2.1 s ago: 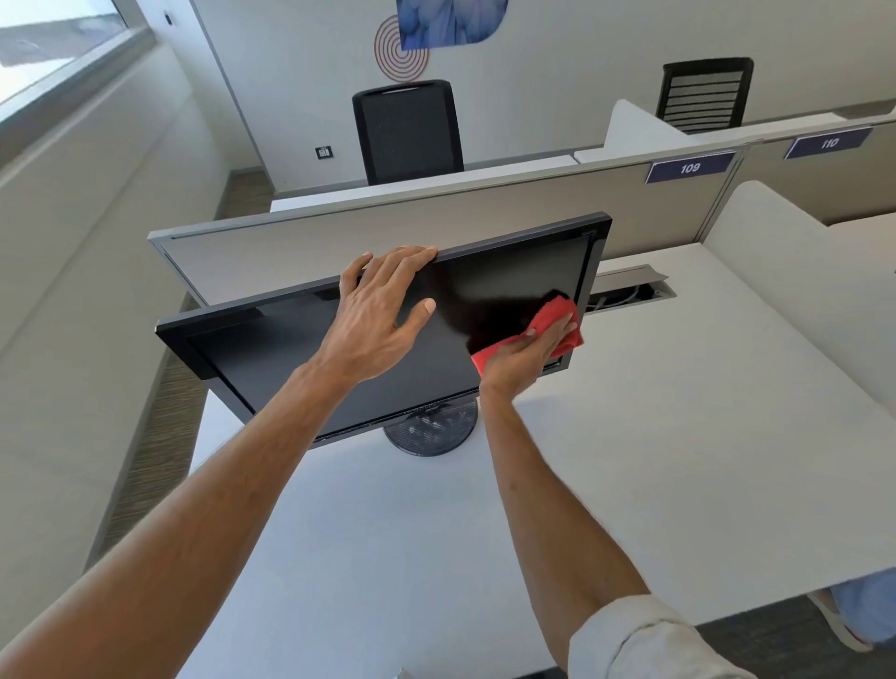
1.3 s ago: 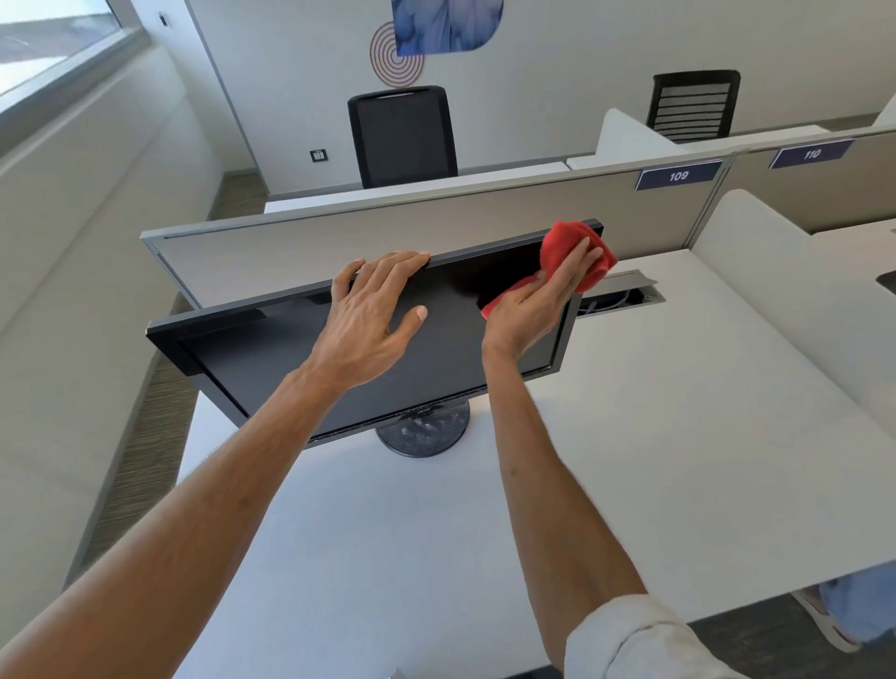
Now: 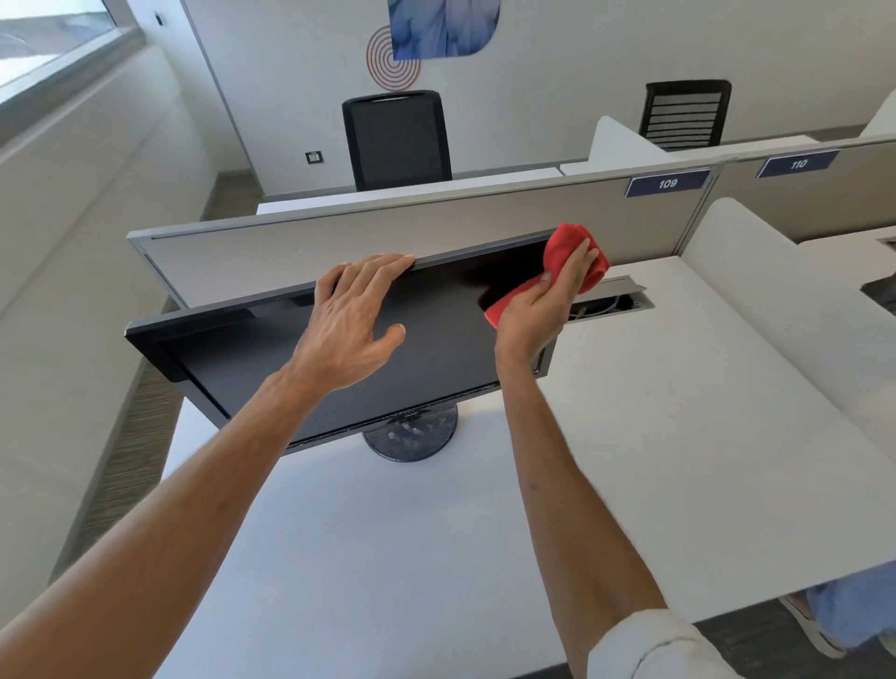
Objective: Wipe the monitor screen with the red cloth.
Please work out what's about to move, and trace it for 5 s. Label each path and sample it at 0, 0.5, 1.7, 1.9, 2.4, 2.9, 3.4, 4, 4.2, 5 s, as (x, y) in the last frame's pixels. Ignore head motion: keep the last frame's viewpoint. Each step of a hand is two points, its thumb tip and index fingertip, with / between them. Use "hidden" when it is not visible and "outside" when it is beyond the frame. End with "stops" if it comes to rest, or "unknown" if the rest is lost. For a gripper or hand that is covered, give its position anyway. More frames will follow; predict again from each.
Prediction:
red cloth: (563, 263) (499, 336) (536, 240) (588, 239) (556, 319) (553, 310) (483, 372) (542, 377) (521, 394) (512, 405)
right hand: (548, 277)/(586, 251) (484, 348)/(519, 321) (535, 274)/(536, 227) (583, 274)/(603, 226) (537, 334)/(570, 307) (541, 331)/(569, 292) (472, 394)/(493, 354) (535, 386)/(550, 363) (519, 403)/(528, 376) (514, 420)/(508, 392)

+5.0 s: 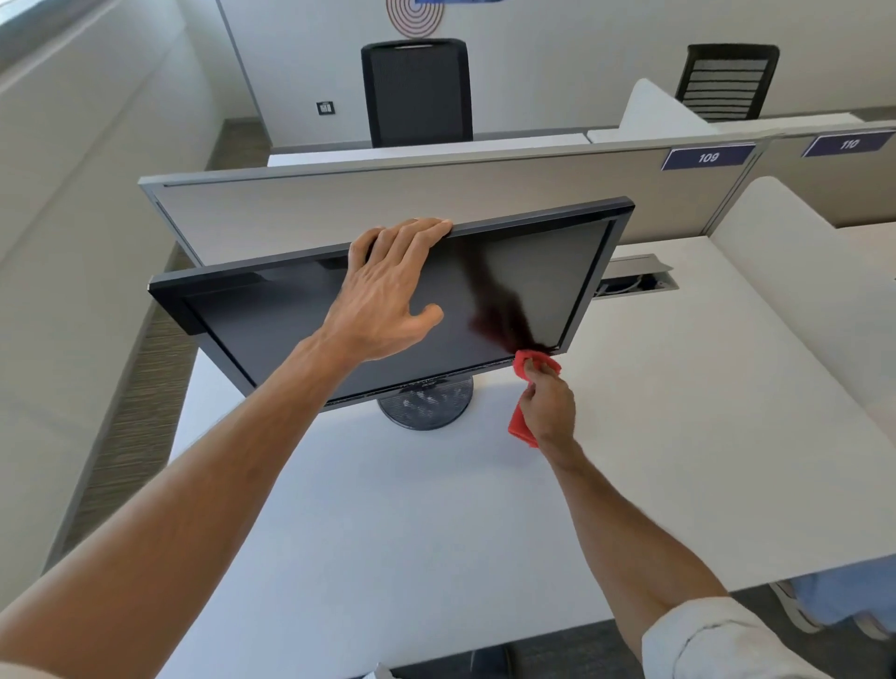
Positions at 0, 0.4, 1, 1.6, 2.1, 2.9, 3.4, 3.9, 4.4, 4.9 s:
red cloth: (531, 381) (562, 362) (546, 368) (484, 378) (525, 370) (491, 391) (431, 394) (464, 399) (374, 409) (412, 403)
left hand: (430, 305)/(440, 227) (429, 306)/(439, 227) (432, 306)/(439, 227) (431, 306)/(440, 226) (389, 301)/(390, 224) (315, 310)/(299, 233) (274, 311)/(253, 242) (226, 313)/(197, 246) (227, 319)/(192, 252) (230, 322)/(194, 252)
right hand: (532, 395)/(527, 367) (555, 386)/(554, 354) (548, 397)/(557, 362) (483, 424)/(465, 391) (525, 394)/(525, 361) (493, 414)/(489, 381) (426, 419)/(421, 394) (469, 418)/(465, 386) (372, 437)/(360, 410) (414, 428)/(410, 394)

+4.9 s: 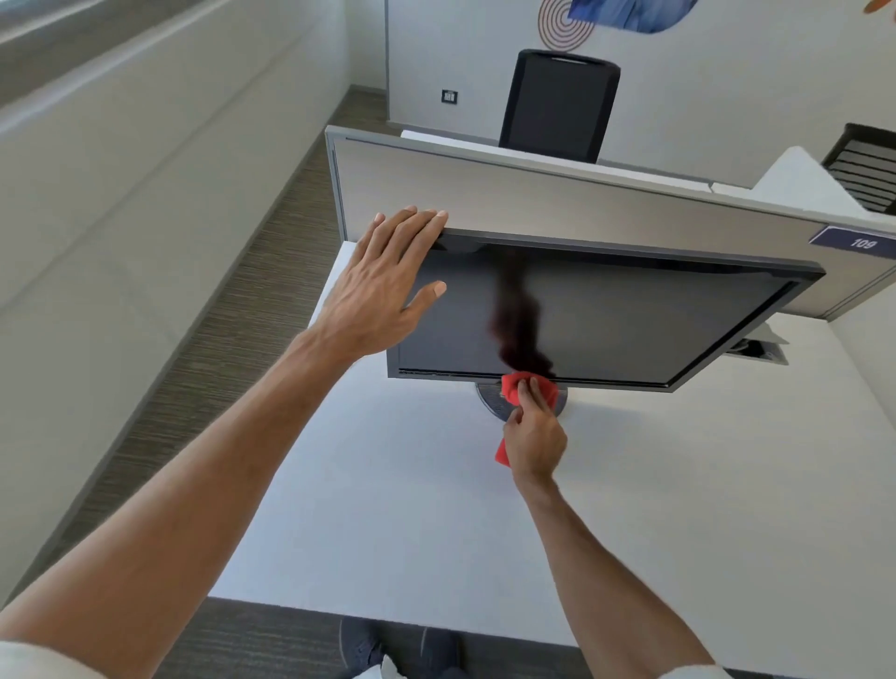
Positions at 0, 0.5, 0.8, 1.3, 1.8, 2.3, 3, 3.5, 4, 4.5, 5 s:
red cloth: (524, 395) (437, 386) (435, 396) (435, 385) (410, 386) (422, 441) (404, 405) (435, 408) (518, 442) (449, 424) (488, 412)
left hand: (435, 276)/(431, 208) (434, 280)/(428, 211) (438, 278)/(432, 212) (429, 274)/(427, 213) (409, 261)/(421, 207) (412, 263)/(425, 207) (415, 267)/(421, 210) (411, 271)/(417, 210) (414, 271)/(424, 209) (420, 276)/(425, 213) (409, 271)/(421, 214)
right hand: (520, 419)/(524, 386) (437, 413)/(428, 386) (450, 422)/(437, 394) (438, 410)/(436, 383) (417, 414)/(407, 384) (430, 417)/(424, 408) (409, 412)/(400, 382) (436, 422)/(419, 401) (524, 429)/(524, 410) (451, 414)/(444, 391) (491, 417)/(499, 384)

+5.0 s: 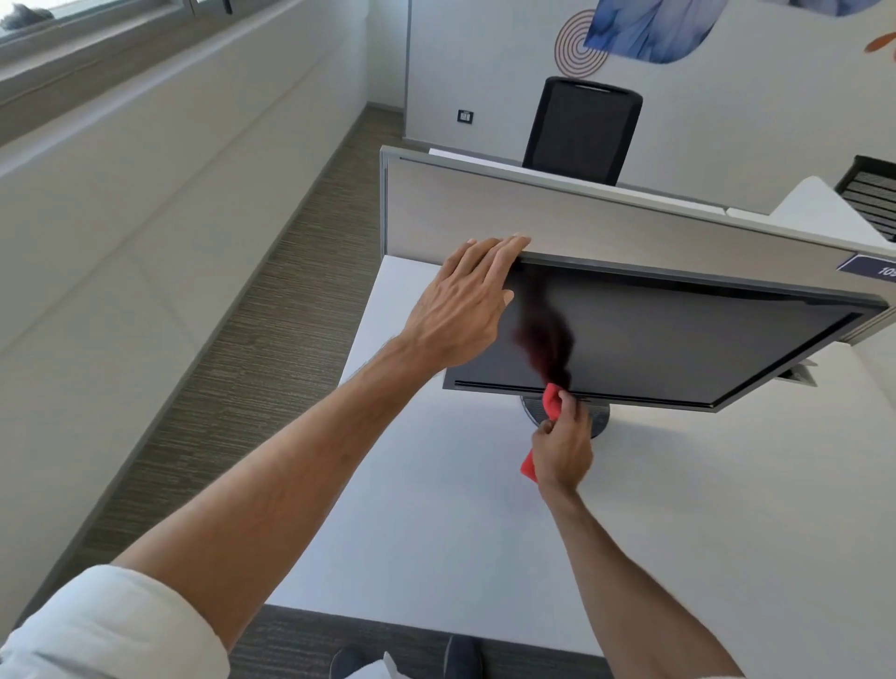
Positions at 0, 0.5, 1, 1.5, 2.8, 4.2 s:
red cloth: (545, 427) (455, 418) (479, 406) (486, 376) (650, 397) (741, 411)
left hand: (498, 290)/(515, 237) (504, 291)/(515, 246) (503, 292)/(516, 247) (505, 272)/(520, 246) (506, 271)/(518, 247) (635, 280)/(631, 263)
right hand: (548, 432)/(556, 400) (466, 418)/(458, 393) (493, 418)/(486, 383) (493, 394)/(473, 378) (629, 412)/(590, 401) (716, 429)/(680, 414)

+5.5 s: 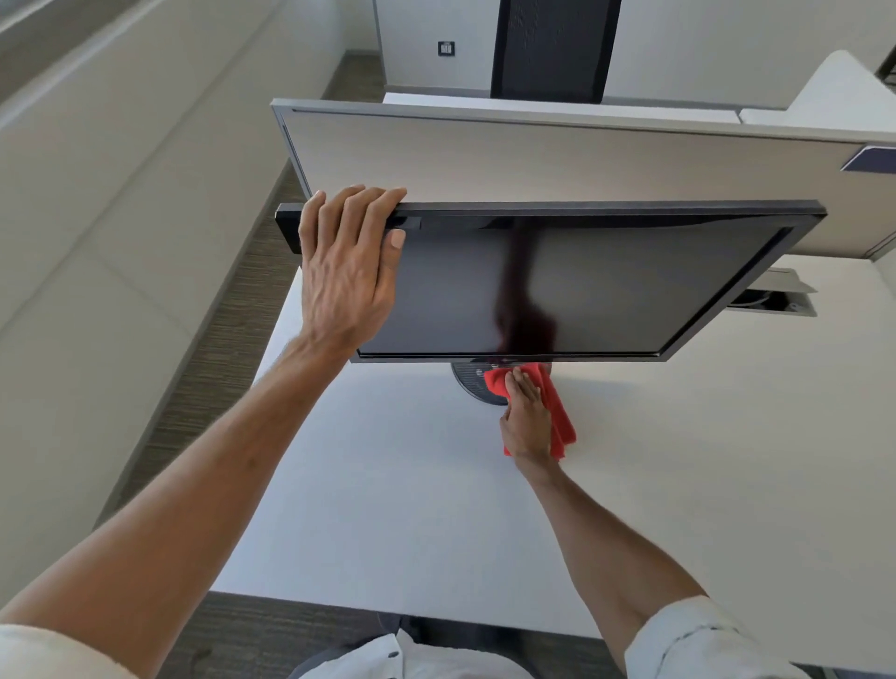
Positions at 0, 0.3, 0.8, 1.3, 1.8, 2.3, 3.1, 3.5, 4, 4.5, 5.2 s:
red cloth: (540, 406) (497, 403) (516, 397) (522, 399) (437, 415) (495, 405) (520, 405) (511, 402) (439, 418) (547, 445) (503, 523)
left hand: (383, 226)/(386, 189) (381, 224)/(385, 191) (382, 226)/(386, 193) (384, 223)/(388, 191) (382, 225)/(385, 190) (383, 227)/(384, 194) (384, 227)/(385, 193) (382, 225)/(382, 191) (383, 229)/(384, 196) (382, 228)/(385, 197) (397, 238)/(384, 186)
right hand: (513, 413)/(508, 379) (504, 416)/(493, 384) (491, 408)/(483, 375) (525, 389)/(530, 371) (446, 412)/(432, 392) (486, 406)/(488, 374) (498, 399)/(499, 371) (518, 400)/(521, 368) (448, 419)/(433, 394) (548, 448)/(543, 408) (521, 488)/(518, 447)

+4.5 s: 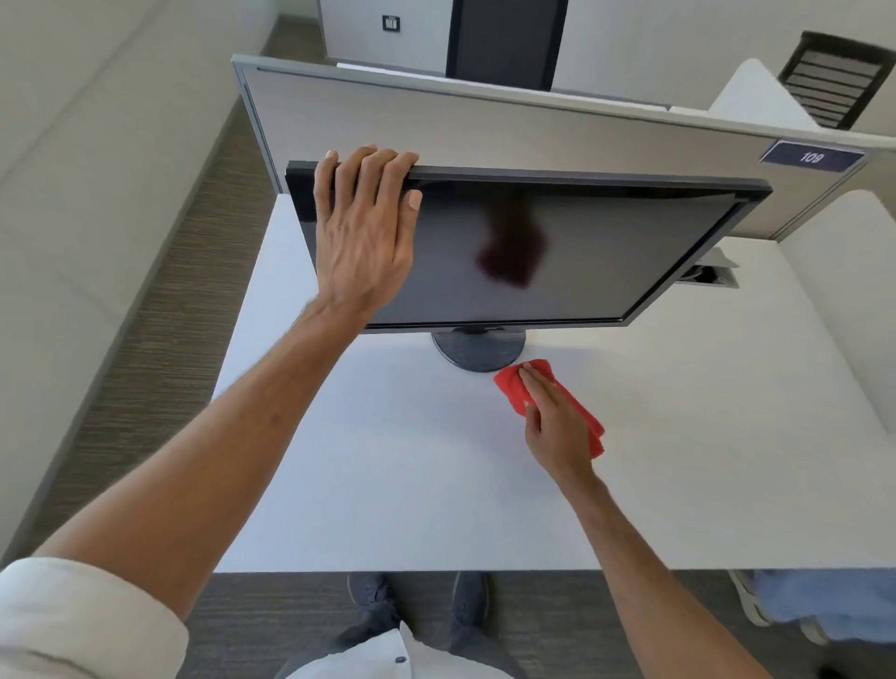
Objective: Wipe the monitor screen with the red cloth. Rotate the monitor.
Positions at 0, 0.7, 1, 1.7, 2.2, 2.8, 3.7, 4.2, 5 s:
red cloth: (539, 399) (499, 468) (521, 475) stops
black computer monitor: (501, 252) (501, 252) (501, 252) (506, 255) (506, 259) (506, 257) (502, 258) (519, 276) (512, 271)
left hand: (399, 186)/(397, 156) (413, 197)/(398, 145) (446, 222)/(426, 153) (465, 193)/(448, 142) (457, 217)/(439, 166) (513, 259)/(471, 205) (643, 301)/(563, 239) (621, 204)/(577, 273) (559, 145)/(594, 131)
right hand: (534, 404)/(529, 368) (514, 440)/(506, 406) (552, 344)/(542, 313) (639, 179)/(643, 154) (638, 175)/(646, 149) (622, 148)/(642, 117) (585, 115)/(585, 90) (593, 122)/(594, 102) (562, 213)/(580, 172)

